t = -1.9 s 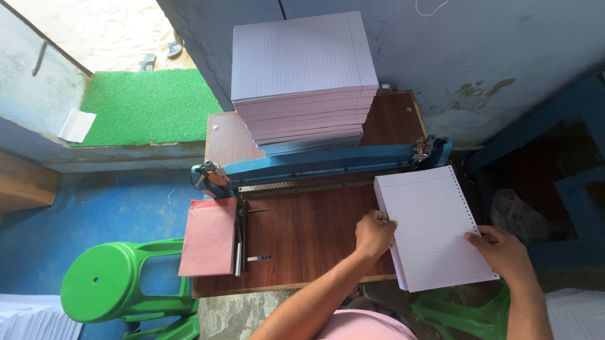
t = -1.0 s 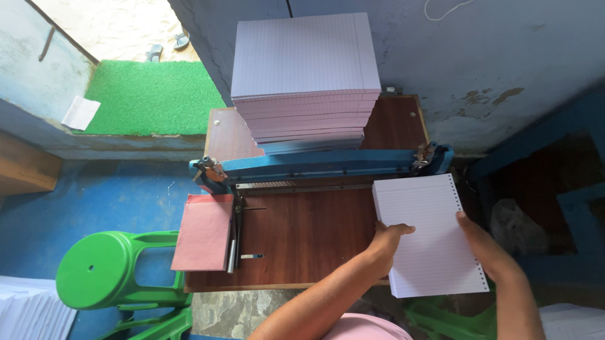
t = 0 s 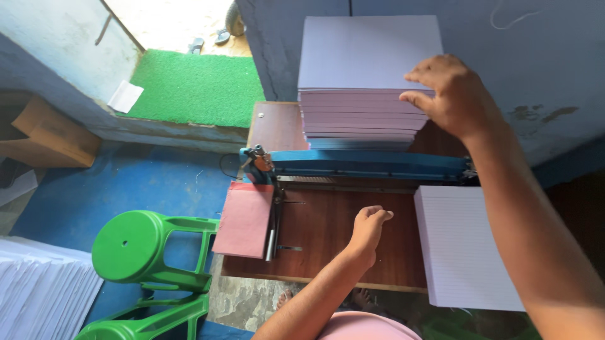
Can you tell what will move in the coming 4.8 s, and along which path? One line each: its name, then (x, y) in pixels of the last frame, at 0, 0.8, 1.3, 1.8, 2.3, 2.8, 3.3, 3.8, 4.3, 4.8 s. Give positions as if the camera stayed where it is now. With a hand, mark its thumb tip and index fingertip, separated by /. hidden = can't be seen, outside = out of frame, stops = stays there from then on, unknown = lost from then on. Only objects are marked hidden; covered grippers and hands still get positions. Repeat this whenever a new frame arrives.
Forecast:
bundle of lined paper sheets: (371, 51) (368, 47) (368, 42) (362, 50) (370, 171) (353, 214) (350, 203) (352, 210) (353, 212) (348, 210)
left hand: (388, 216)/(381, 211) (368, 210)/(363, 206) (360, 197)/(362, 193) (307, 106)/(261, 62) (295, 164)/(299, 154) (289, 207)/(294, 196) (296, 215)/(299, 208) (298, 215)/(301, 208) (297, 210)/(300, 206) (289, 210)/(291, 202)
right hand: (401, 99)/(408, 77) (389, 86)/(391, 80) (389, 71)/(392, 69) (395, 87)/(403, 86) (418, 151)/(426, 149) (399, 220)/(404, 193) (394, 217)/(396, 213) (393, 217)/(390, 210) stops

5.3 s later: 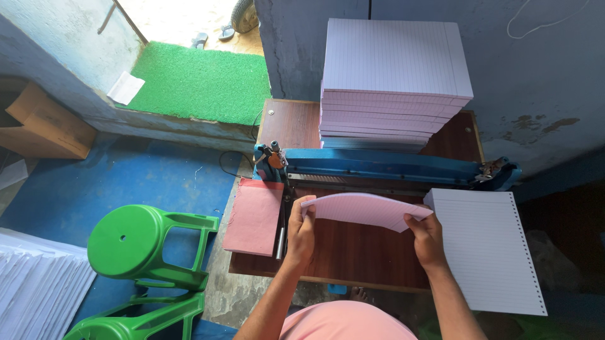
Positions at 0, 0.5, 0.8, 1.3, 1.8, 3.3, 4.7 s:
bundle of lined paper sheets: (364, 208) (363, 209) (364, 210) (361, 205) (361, 205) (351, 219) (339, 211)
left hand: (311, 209)/(316, 201) (312, 208)/(314, 199) (309, 206)/(314, 200) (306, 202)/(312, 200) (306, 202)/(312, 201) (301, 230)/(311, 226) (329, 234)/(333, 235)
right hand: (407, 214)/(405, 208) (409, 215)/(411, 204) (410, 210)/(407, 202) (409, 206)/(406, 200) (421, 209)/(421, 206) (400, 235)/(397, 239) (387, 229)/(385, 223)

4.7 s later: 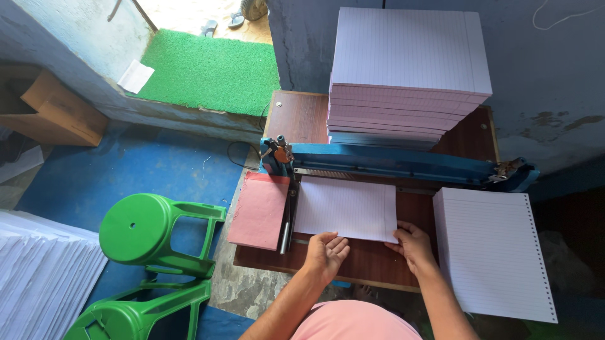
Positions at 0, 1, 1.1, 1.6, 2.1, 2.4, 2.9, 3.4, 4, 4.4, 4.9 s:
bundle of lined paper sheets: (345, 209) (348, 210) (348, 211) (346, 213) (345, 216) (342, 216) (341, 214) (340, 214) (342, 215) (344, 215) (352, 222)
left hand: (334, 233)/(338, 233) (337, 234)/(334, 231) (335, 235)/(336, 232) (332, 239)/(334, 236) (330, 241)/(331, 237) (326, 242)/(332, 237) (328, 243)/(327, 238) (328, 243)/(327, 239) (328, 244)/(329, 238) (326, 243)/(331, 239) (353, 263)/(362, 241)
right hand: (394, 229)/(393, 222) (381, 244)/(392, 224) (380, 245)/(391, 224) (376, 246)/(385, 225) (385, 226)/(392, 217) (387, 225)/(389, 216) (386, 223)/(388, 214) (385, 223)/(387, 215) (385, 224)/(392, 214) (380, 230)/(382, 229) (396, 246)/(395, 245)

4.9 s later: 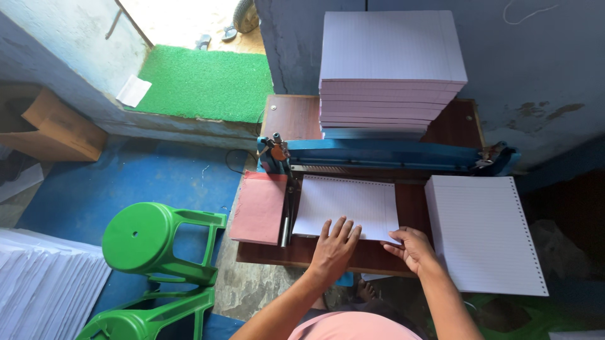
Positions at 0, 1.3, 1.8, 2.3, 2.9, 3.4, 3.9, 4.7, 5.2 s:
bundle of lined paper sheets: (346, 209) (447, 222) (504, 234) (506, 234) (502, 234) (500, 233) (500, 233) (483, 232) (483, 232)
left hand: (349, 246)/(357, 224) (405, 210)/(406, 206) (466, 224)/(458, 218) (458, 223)/(456, 221) (458, 223)/(448, 210) (459, 226)/(444, 213) (484, 230)/(448, 219) (410, 169)/(399, 164) (388, 180)/(381, 176)
right hand: (390, 230)/(389, 229) (481, 224)/(480, 216) (531, 240)/(534, 234) (531, 241)/(539, 232) (532, 242)/(538, 234) (532, 236)/(539, 234) (527, 216)/(528, 225) (440, 91)/(447, 79) (414, 78)/(418, 76)

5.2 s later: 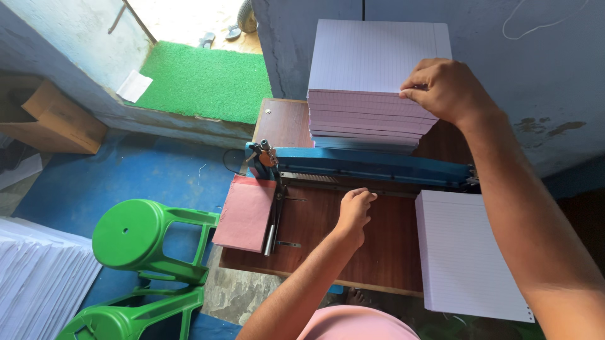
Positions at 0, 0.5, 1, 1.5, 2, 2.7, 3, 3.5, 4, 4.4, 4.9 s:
bundle of lined paper sheets: (380, 57) (380, 54) (381, 49) (380, 54) (371, 98) (335, 205) (331, 227) (336, 216) (332, 212) stops
left hand: (374, 195)/(368, 189) (367, 192)/(368, 188) (372, 83)/(382, 87) (359, 73)/(371, 82) (340, 129)/(350, 140) (306, 236)/(314, 245) (308, 251)/(313, 260) (314, 235)/(321, 241) (313, 227)/(320, 234) (304, 226)/(307, 231) (306, 232)/(308, 234)
right hand: (401, 94)/(406, 92) (401, 90)/(407, 88) (405, 79)/(408, 78) (428, 77)/(432, 79) (444, 137)/(434, 138) (382, 249)/(376, 243) (374, 261)/(369, 257) (376, 243)/(373, 240) (371, 233)/(371, 227) (368, 233)/(368, 227) (360, 223)/(369, 218)

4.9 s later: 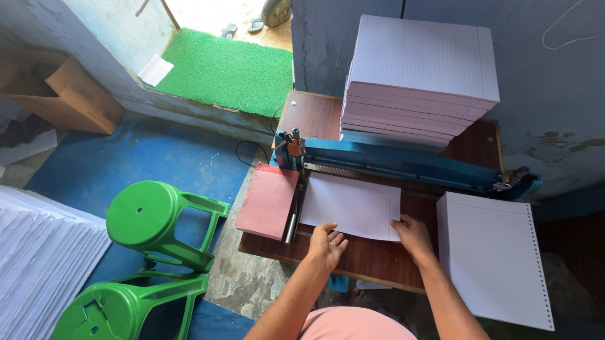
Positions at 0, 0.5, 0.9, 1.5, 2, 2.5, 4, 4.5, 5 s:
bundle of lined paper sheets: (352, 206) (351, 206) (351, 207) (353, 207) (355, 207) (356, 207) (355, 209) (355, 208) (362, 212)
left hand: (334, 221)/(332, 224) (336, 226)/(335, 229) (334, 227)/(335, 230) (335, 230)/(338, 228) (338, 230)/(339, 229) (340, 232)/(342, 229) (338, 233)/(341, 231) (334, 234)/(338, 231) (364, 257)/(369, 235)
right hand: (388, 217)/(395, 213) (376, 224)/(387, 209) (385, 246)/(390, 213) (396, 213)/(401, 208) (399, 215)/(397, 214) (401, 215)/(399, 216) (399, 217)/(396, 217) (395, 225)/(394, 227) (405, 240)/(404, 241)

